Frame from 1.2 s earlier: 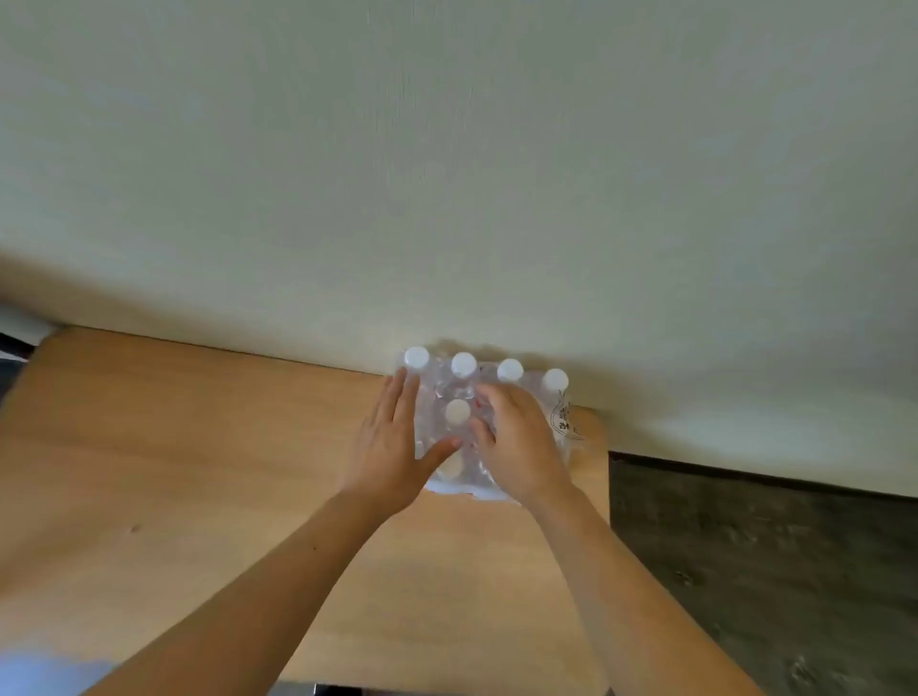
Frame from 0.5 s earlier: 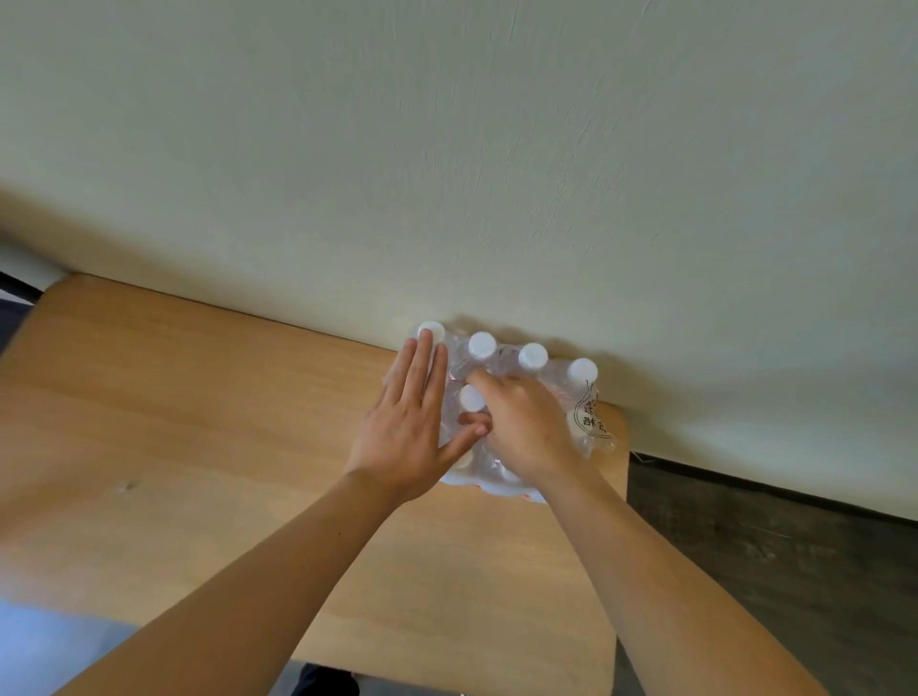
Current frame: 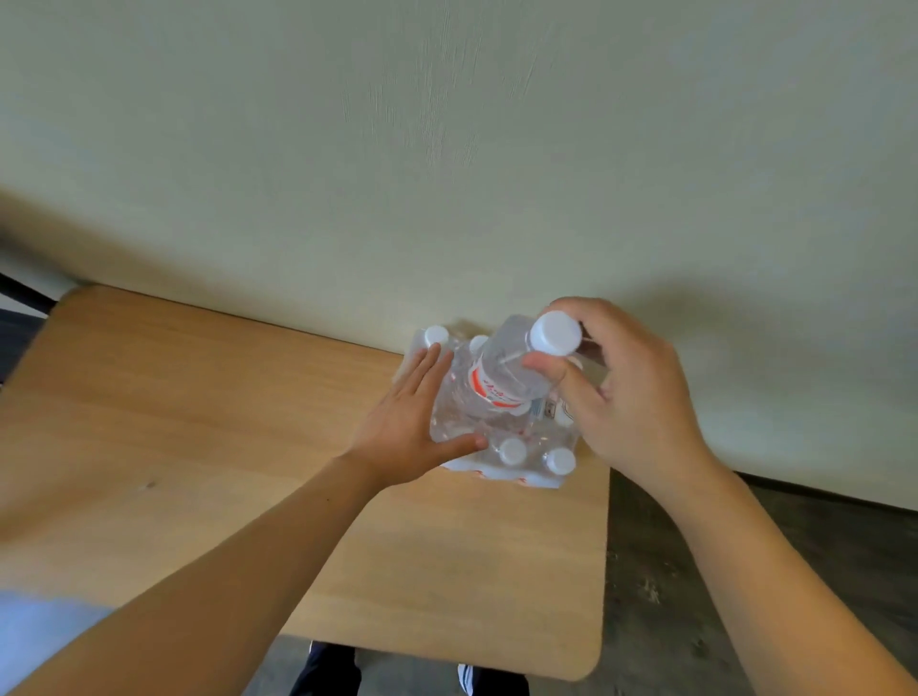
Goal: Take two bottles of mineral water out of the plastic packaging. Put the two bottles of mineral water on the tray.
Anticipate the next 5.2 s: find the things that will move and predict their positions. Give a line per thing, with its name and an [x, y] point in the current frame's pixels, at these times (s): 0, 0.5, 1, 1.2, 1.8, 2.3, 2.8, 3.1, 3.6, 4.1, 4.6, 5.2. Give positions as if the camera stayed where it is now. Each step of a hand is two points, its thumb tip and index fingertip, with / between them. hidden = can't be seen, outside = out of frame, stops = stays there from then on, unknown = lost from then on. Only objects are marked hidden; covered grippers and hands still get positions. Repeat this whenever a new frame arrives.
clear water bottle with white cap and red-white label: [505, 370] [453, 417] [434, 439] [434, 438] [435, 427] [425, 452] [356, 535] [312, 550] outside hidden hidden hidden
clear water bottle with white cap and red-white label: hidden [511, 414] [511, 414] [508, 416] [522, 399] [566, 416] [478, 459] [444, 469] [226, 621] hidden hidden hidden
left hand: [487, 438]/[450, 346] [475, 466]/[456, 396] [456, 481]/[439, 427] [459, 481]/[441, 427] [465, 463]/[452, 417] [452, 486]/[469, 447] [379, 589]/[415, 524] [333, 595]/[375, 535] [46, 605]/[108, 502] unknown
right hand: [531, 348]/[545, 325] [495, 324]/[499, 338] [519, 407]/[508, 377] [532, 401]/[517, 387] [542, 367]/[558, 349] [695, 293]/[644, 318] [548, 349]/[525, 348] [453, 412]/[480, 390] [223, 514]/[304, 407] unknown

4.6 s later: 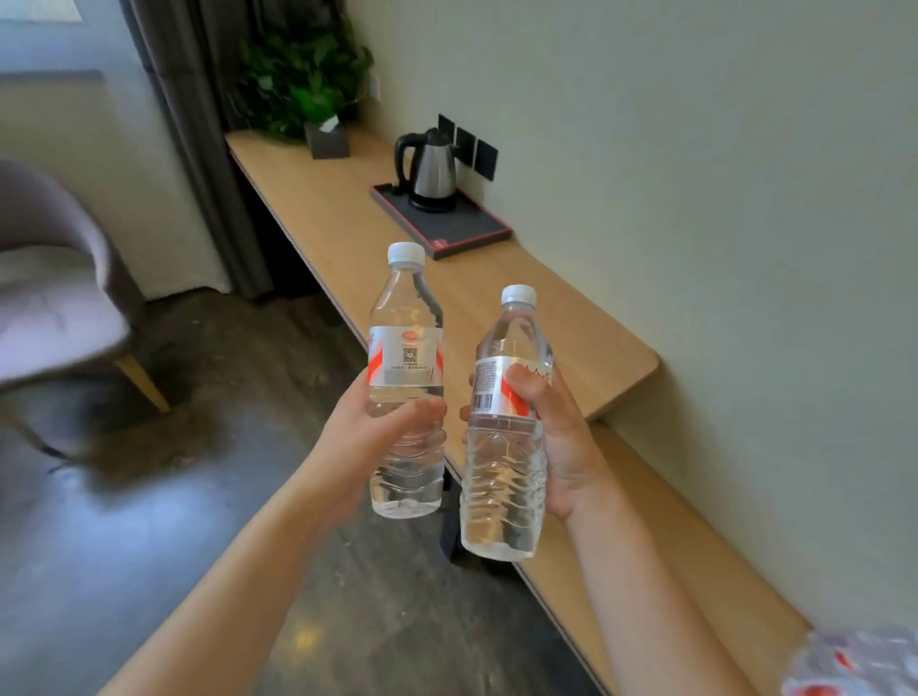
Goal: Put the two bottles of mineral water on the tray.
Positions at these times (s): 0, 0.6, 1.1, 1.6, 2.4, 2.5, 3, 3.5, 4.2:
clear water bottle with white cap and red-white label: [406, 383] [296, 196] [337, 140] [409, 155] [470, 173] [470, 174] [462, 159] stops
clear water bottle with white cap and red-white label: [509, 423] [363, 232] [370, 166] [418, 171] [485, 173] stops
left hand: [443, 408]/[427, 370] [314, 201]/[318, 201] [348, 147]/[354, 153] [408, 169]/[416, 163] [475, 191]/[471, 170] [476, 192]/[469, 173] [475, 149]/[492, 132] [485, 147]/[494, 143] [481, 146]/[495, 141]
right hand: [501, 376]/[492, 349] [360, 196]/[376, 196] [376, 142]/[391, 150] [424, 153]/[439, 171] [484, 178]/[501, 162] [483, 177]/[499, 158] [484, 147]/[504, 144] [491, 156]/[499, 154] [493, 157]/[502, 153]

